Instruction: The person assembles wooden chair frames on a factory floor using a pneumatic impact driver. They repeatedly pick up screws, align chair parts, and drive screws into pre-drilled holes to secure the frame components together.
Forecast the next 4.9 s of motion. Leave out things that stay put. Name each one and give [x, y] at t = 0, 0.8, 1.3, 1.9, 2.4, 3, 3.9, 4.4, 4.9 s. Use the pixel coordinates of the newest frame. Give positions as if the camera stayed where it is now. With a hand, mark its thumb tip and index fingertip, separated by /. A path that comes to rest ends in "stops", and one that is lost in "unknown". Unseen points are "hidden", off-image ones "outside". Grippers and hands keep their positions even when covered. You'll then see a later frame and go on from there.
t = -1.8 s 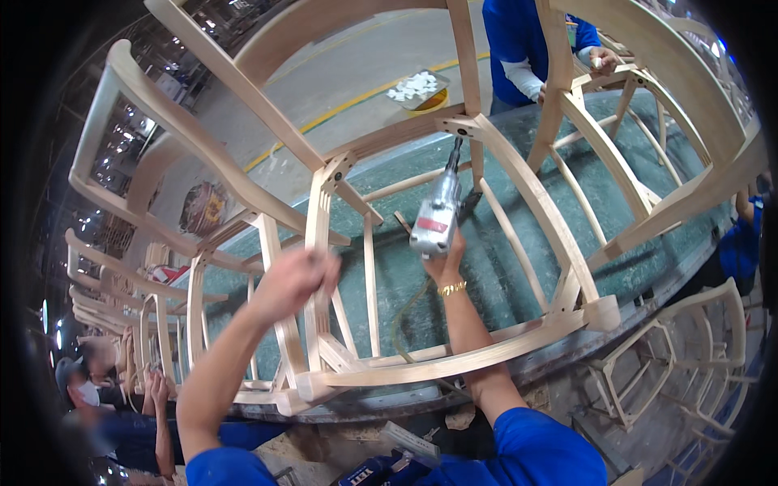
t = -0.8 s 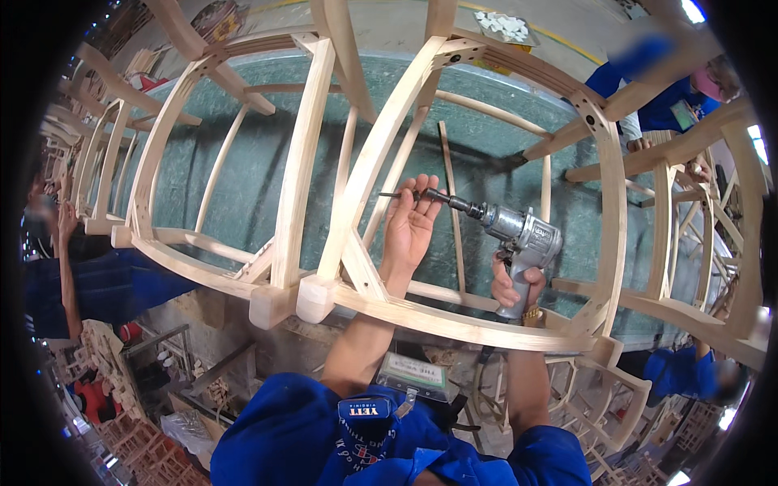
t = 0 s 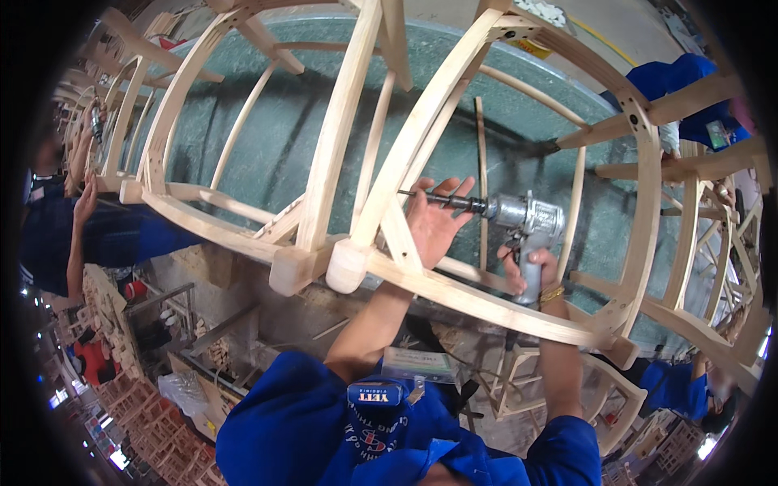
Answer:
silver pneumatic impact driver: [525, 219] [548, 193] [553, 193] [531, 185] [530, 184] [533, 231] [414, 332] [400, 338] [398, 313]
wooden chair frame: [498, 164] [498, 164] [498, 164] [498, 164] [497, 167] [552, 179] stops
long black screw: [410, 193] [423, 230] [412, 233] hidden hidden hidden hidden hidden hidden
left hand: [420, 192]/[428, 182] [451, 226]/[461, 201] [420, 241]/[422, 182] [450, 251]/[454, 207] [429, 306]/[443, 254] [431, 264]/[416, 244] [240, 421]/[240, 418] [232, 401]/[230, 399] [218, 462]/[219, 461]
right hand: [535, 255]/[503, 256] [542, 238]/[554, 225] [541, 235]/[564, 213] [531, 225]/[545, 214] [522, 226]/[537, 214] [516, 266]/[514, 272] [416, 341]/[424, 336] [413, 362]/[428, 359] [409, 325]/[427, 326]

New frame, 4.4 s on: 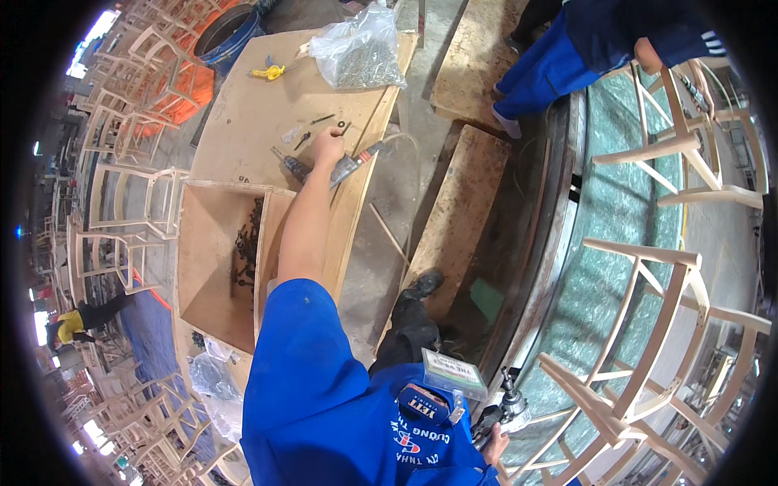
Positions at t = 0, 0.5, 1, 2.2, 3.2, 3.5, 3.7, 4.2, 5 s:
silver pneumatic impact driver: [511, 407] [514, 393] [518, 380] [443, 439] [430, 440] [439, 443] [451, 443] [498, 443] [544, 458]
left hand: [342, 136]/[344, 132] [266, 135]/[262, 131] [259, 210]/[258, 206] outside/[566, 483] outside/[534, 485] outside outside outside [595, 433]/[594, 433]
right hand: [496, 421]/[492, 426] [503, 400]/[501, 410] [512, 401]/[511, 412] [433, 439]/[423, 437] [425, 441]/[417, 439] [433, 446]/[425, 445] [445, 447]/[437, 445] [494, 445]/[489, 443] [543, 452]/[535, 448]

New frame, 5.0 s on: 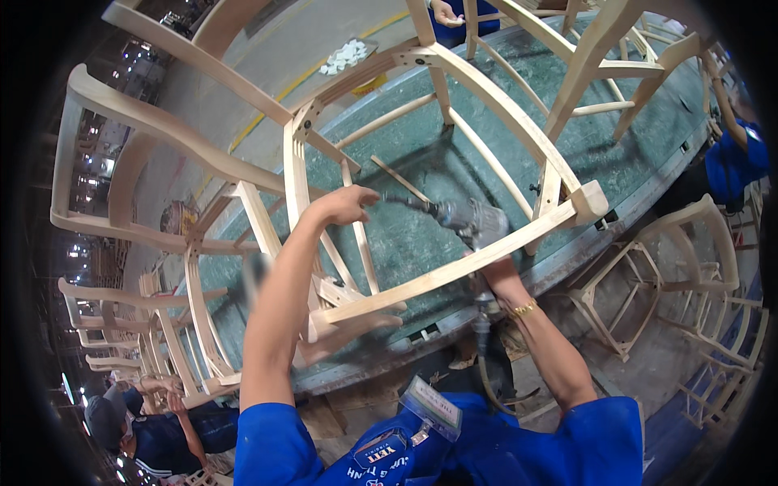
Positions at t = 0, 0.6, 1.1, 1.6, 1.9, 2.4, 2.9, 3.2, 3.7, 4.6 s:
silver pneumatic impact driver: [477, 221] [410, 164] [407, 159] [408, 151] [416, 152] [421, 155] [415, 190] [467, 198] [493, 334] [380, 357]
wooden chair frame: [231, 279] [231, 279] [231, 279] [231, 279] [231, 279] [231, 279] [231, 279] [231, 279] [280, 268] [227, 306]
left hand: [377, 212]/[383, 191] [479, 181]/[476, 178] [481, 173]/[479, 169] [482, 169]/[478, 166] [489, 172]/[484, 169] [490, 176]/[487, 172] [443, 155]/[433, 158] [356, 229]/[345, 206] [213, 291]/[205, 290] [189, 330]/[186, 323]
right hand: [466, 257]/[473, 264] [412, 192]/[378, 192] [411, 187]/[369, 186] [421, 182]/[379, 178] [417, 186]/[380, 176] [415, 190]/[378, 186] [402, 210]/[400, 227] [457, 246]/[471, 237] [491, 358]/[522, 334] [385, 369]/[407, 367]

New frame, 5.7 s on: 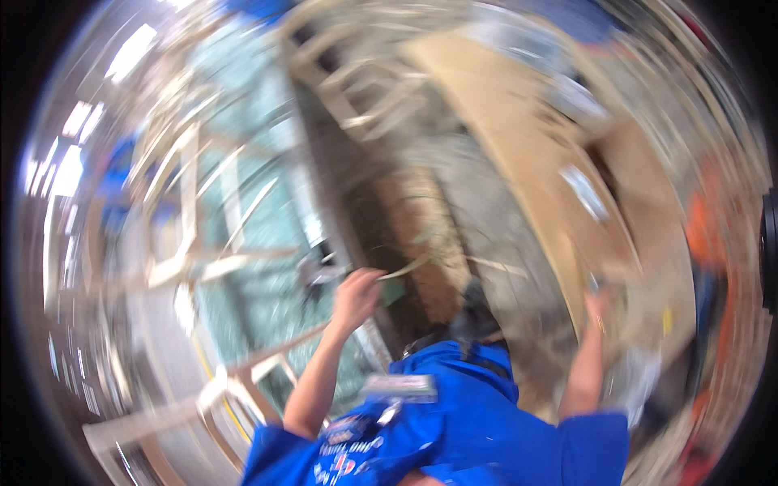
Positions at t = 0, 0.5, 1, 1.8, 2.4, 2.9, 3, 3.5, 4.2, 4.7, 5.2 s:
pneumatic drill with twist bit: [596, 286] [569, 332] [528, 387] [433, 284] [251, 391] [230, 436] [229, 437] [227, 444] [229, 445] [226, 439] [214, 396]
loose thin wooden stick: [249, 216] [249, 216] [371, 190] hidden hidden hidden hidden hidden hidden hidden hidden
wooden chair frame: [255, 407] [255, 407] [255, 407] [255, 407] [266, 407] [264, 427] [264, 429] [257, 431] [251, 432] [240, 436] [238, 423]
left hand: [372, 287]/[375, 275] [270, 199]/[266, 198] [408, 187]/[414, 187] [267, 329]/[250, 324] outside outside outside outside outside outside [182, 433]/[169, 445]
right hand: [581, 282]/[599, 277] [585, 333]/[610, 314] [508, 401]/[544, 381] [458, 302]/[420, 272] [257, 389]/[249, 384] [234, 437]/[226, 431] [233, 438]/[225, 432] [233, 446]/[223, 442] [238, 446]/[224, 445] [233, 437]/[227, 437] [229, 413]/[205, 385]

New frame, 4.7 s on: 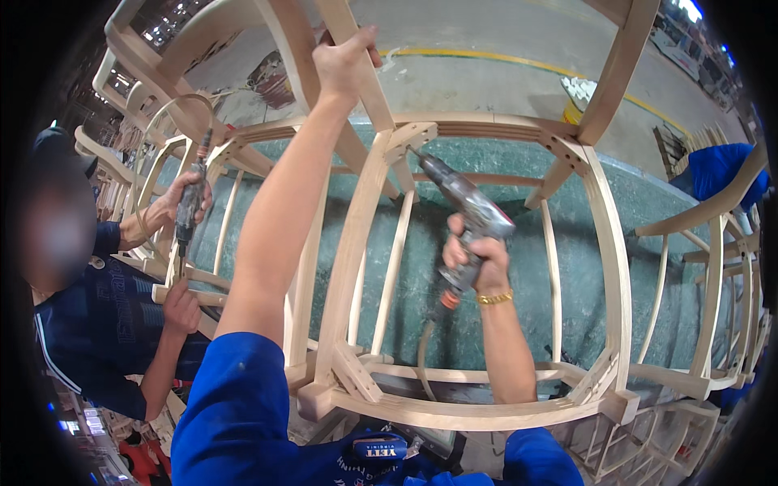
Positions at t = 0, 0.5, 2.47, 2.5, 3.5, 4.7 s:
pneumatic drill with twist bit: [474, 209] [719, 425] [511, 354] [524, 378] outside outside
wooden chair frame: [474, 261] [496, 274] [474, 273] [473, 276] [498, 310] [483, 281]
left hand: [371, 27]/[367, 34] [522, 124]/[508, 66] [511, 127]/[501, 112] [511, 127]/[501, 110] [557, 295]/[544, 282] unknown
right hand: [479, 251]/[470, 197] [522, 288]/[571, 253] [446, 289]/[513, 264] [449, 301]/[510, 273] outside outside

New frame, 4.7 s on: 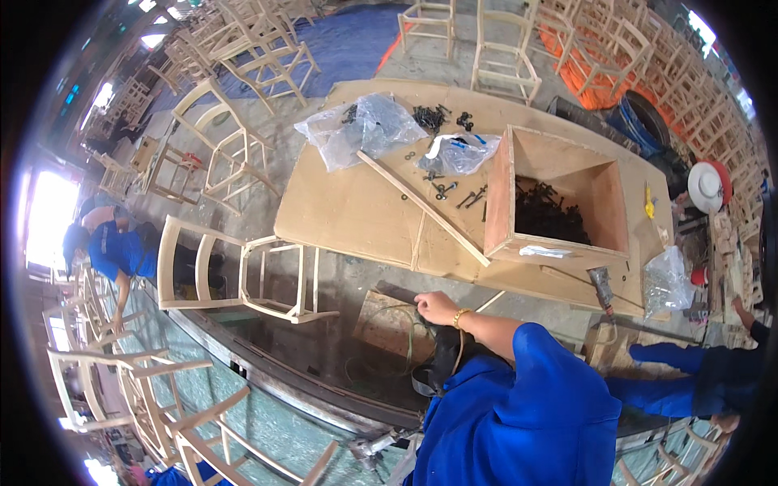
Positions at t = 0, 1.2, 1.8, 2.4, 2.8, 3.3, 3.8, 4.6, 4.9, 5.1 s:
silver pneumatic impact driver: [368, 450] [368, 450] [368, 450] [358, 426] [363, 407] [436, 466] outside outside stops
left hand: [356, 453]/[370, 402] [285, 437]/[322, 395] [427, 417]/[403, 407] outside outside outside outside outside stops
right hand: [416, 303]/[413, 299] [543, 190]/[544, 190] [420, 409]/[419, 401] [382, 431]/[368, 422] [399, 410]/[388, 404] [459, 474]/[465, 463] outside outside stops

